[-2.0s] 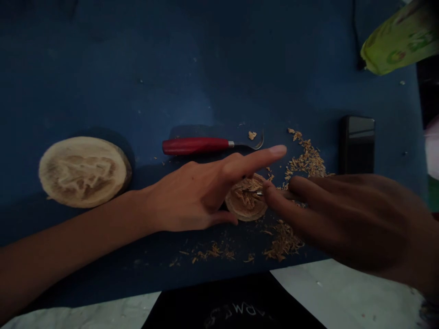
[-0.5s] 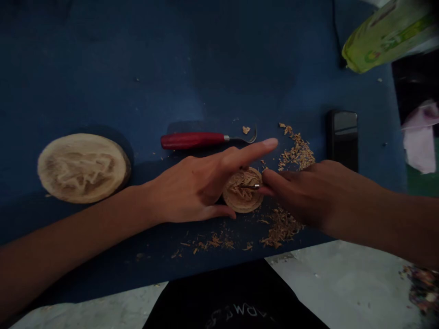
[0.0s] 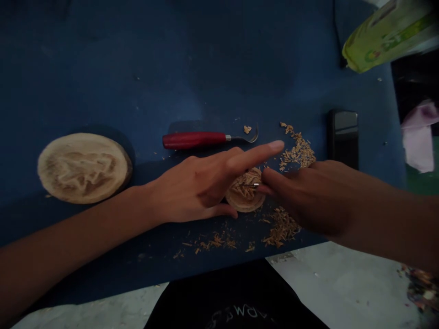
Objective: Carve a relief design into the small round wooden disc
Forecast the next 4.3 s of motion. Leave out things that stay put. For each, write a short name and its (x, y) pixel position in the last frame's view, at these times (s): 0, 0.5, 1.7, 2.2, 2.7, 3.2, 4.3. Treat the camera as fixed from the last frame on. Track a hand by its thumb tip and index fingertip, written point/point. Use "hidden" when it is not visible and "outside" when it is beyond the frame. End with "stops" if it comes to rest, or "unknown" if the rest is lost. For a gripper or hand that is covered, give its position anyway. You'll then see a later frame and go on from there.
wooden-handled carving chisel: (258, 186) (256, 186) (268, 183) (257, 184) (252, 183) (253, 184) hidden
left hand: (251, 222)/(286, 142) (250, 221)/(291, 149) (250, 226)/(285, 146) (248, 227)/(280, 145) (250, 229)/(298, 150) (250, 228)/(293, 150) (244, 232)/(289, 146)
right hand: (290, 189)/(262, 185) (276, 184)/(267, 188) (267, 180)/(260, 184) (273, 192)/(264, 186) (274, 193)/(260, 194) (275, 185)/(262, 186) unknown

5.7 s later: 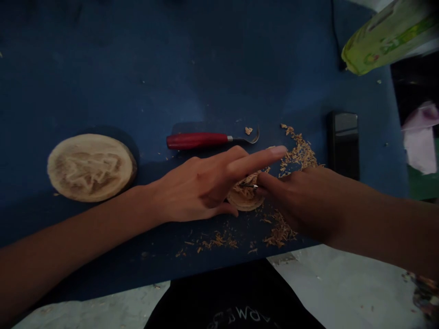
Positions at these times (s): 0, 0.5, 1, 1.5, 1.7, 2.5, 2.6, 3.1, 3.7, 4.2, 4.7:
wooden-handled carving chisel: (257, 186) (267, 186) (256, 187) (257, 186) (258, 186) (265, 187) (268, 187) (258, 186) (265, 187) (266, 181) (271, 189)
left hand: (251, 205)/(292, 150) (252, 216)/(284, 152) (251, 204)/(295, 150) (244, 200)/(294, 150) (245, 202)/(288, 153) (246, 203)/(288, 153) (250, 208)/(289, 149) (250, 208)/(287, 146) (251, 213)/(287, 148) (233, 201)/(280, 147) (243, 205)/(283, 141)
right hand: (276, 206)/(260, 189) (267, 186)/(258, 187) (277, 204)/(262, 193) (266, 195)/(264, 191) (264, 191)/(263, 189) (271, 188)/(258, 192) (273, 185)/(266, 189) (264, 194)/(265, 191) (269, 181)/(261, 185) (302, 177)/(277, 186) (295, 194)/(254, 192)

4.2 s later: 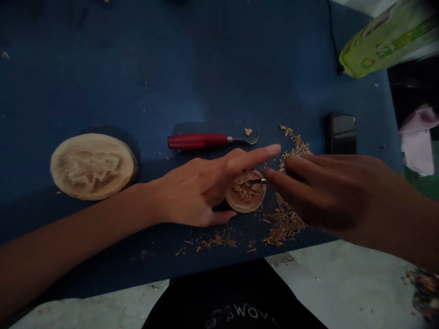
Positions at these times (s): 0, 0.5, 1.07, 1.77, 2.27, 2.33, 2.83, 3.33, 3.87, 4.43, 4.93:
wooden-handled carving chisel: (265, 181) (270, 189) (259, 188) (258, 187) (257, 185) (257, 185) (258, 185) (262, 185) (261, 183) (264, 192) (261, 189)
left hand: (233, 201)/(278, 147) (242, 204)/(281, 141) (243, 203)/(281, 139) (240, 208)/(270, 141) (245, 204)/(286, 141) (245, 203)/(287, 140) (243, 204)/(284, 138) (244, 204)/(284, 137) (247, 207)/(286, 139) (239, 205)/(280, 145) (243, 204)/(280, 148)
right hand: (300, 178)/(276, 186) (294, 194)/(254, 192) (294, 191)/(265, 193) (293, 191)/(259, 195) (290, 184)/(260, 187) (289, 185)/(260, 189) (289, 186)/(264, 191) (291, 184)/(271, 188) (292, 185)/(271, 192) (295, 202)/(281, 214) (294, 199)/(278, 209)

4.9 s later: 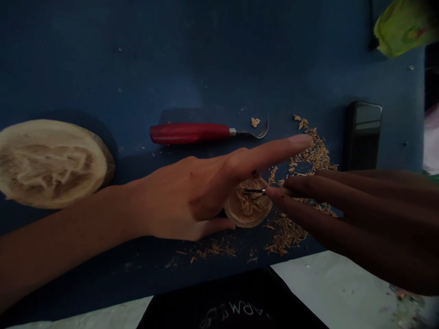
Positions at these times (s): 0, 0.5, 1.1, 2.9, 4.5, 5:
small round wooden disc: (248, 202) (249, 203) (247, 204) (249, 207) (246, 214) (245, 215)
wooden-handled carving chisel: (266, 192) (266, 191) (262, 190) hidden hidden (263, 208)
left hand: (246, 214)/(301, 147) (245, 221)/(295, 146) (244, 226)/(303, 146) (245, 218)/(305, 128) (231, 228)/(310, 169) (246, 238)/(312, 163)
right hand: (306, 206)/(285, 216) (293, 200)/(282, 210) (293, 202)/(275, 207) unknown

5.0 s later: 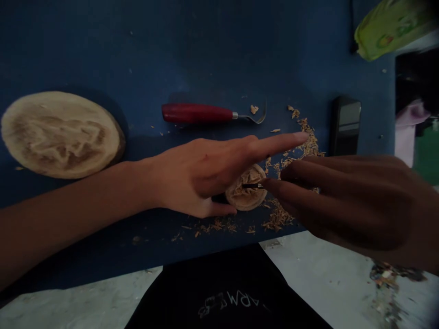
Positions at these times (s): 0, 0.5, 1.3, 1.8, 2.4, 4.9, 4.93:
small round wooden disc: (246, 188) (246, 189) (247, 182) (249, 162) (249, 157) (273, 141) (275, 140)
wooden-handled carving chisel: (261, 186) (261, 187) (260, 186) (276, 156) (336, 171) (313, 112) (313, 113)
left hand: (246, 209)/(304, 138) (239, 196)/(301, 136) (246, 203)/(306, 127) (242, 179)/(292, 86) (244, 192)/(281, 86) (270, 167)/(305, 69) (273, 165)/(305, 69)
right hand: (297, 185)/(275, 195) (295, 188)/(279, 201) (273, 204)/(270, 199) (290, 163)/(267, 175) (280, 172)/(281, 167) unknown

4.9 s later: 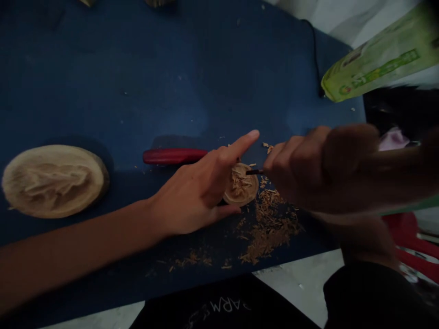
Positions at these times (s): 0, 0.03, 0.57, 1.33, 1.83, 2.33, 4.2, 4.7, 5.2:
small round wooden disc: (241, 185) (243, 183) (244, 186) (246, 165) (247, 171) (245, 170) (244, 170) (243, 169) (251, 168)
wooden-handled carving chisel: (262, 172) (261, 173) (255, 171) (336, 131) (324, 146) (319, 154) hidden hidden (270, 164)
left hand: (243, 204)/(258, 134) (245, 202)/(259, 133) (233, 199)/(271, 135) (237, 177)/(264, 102) (237, 186)/(261, 104) (229, 178)/(267, 111) (245, 194)/(275, 114) (248, 192)/(271, 102) (250, 193)/(270, 97)

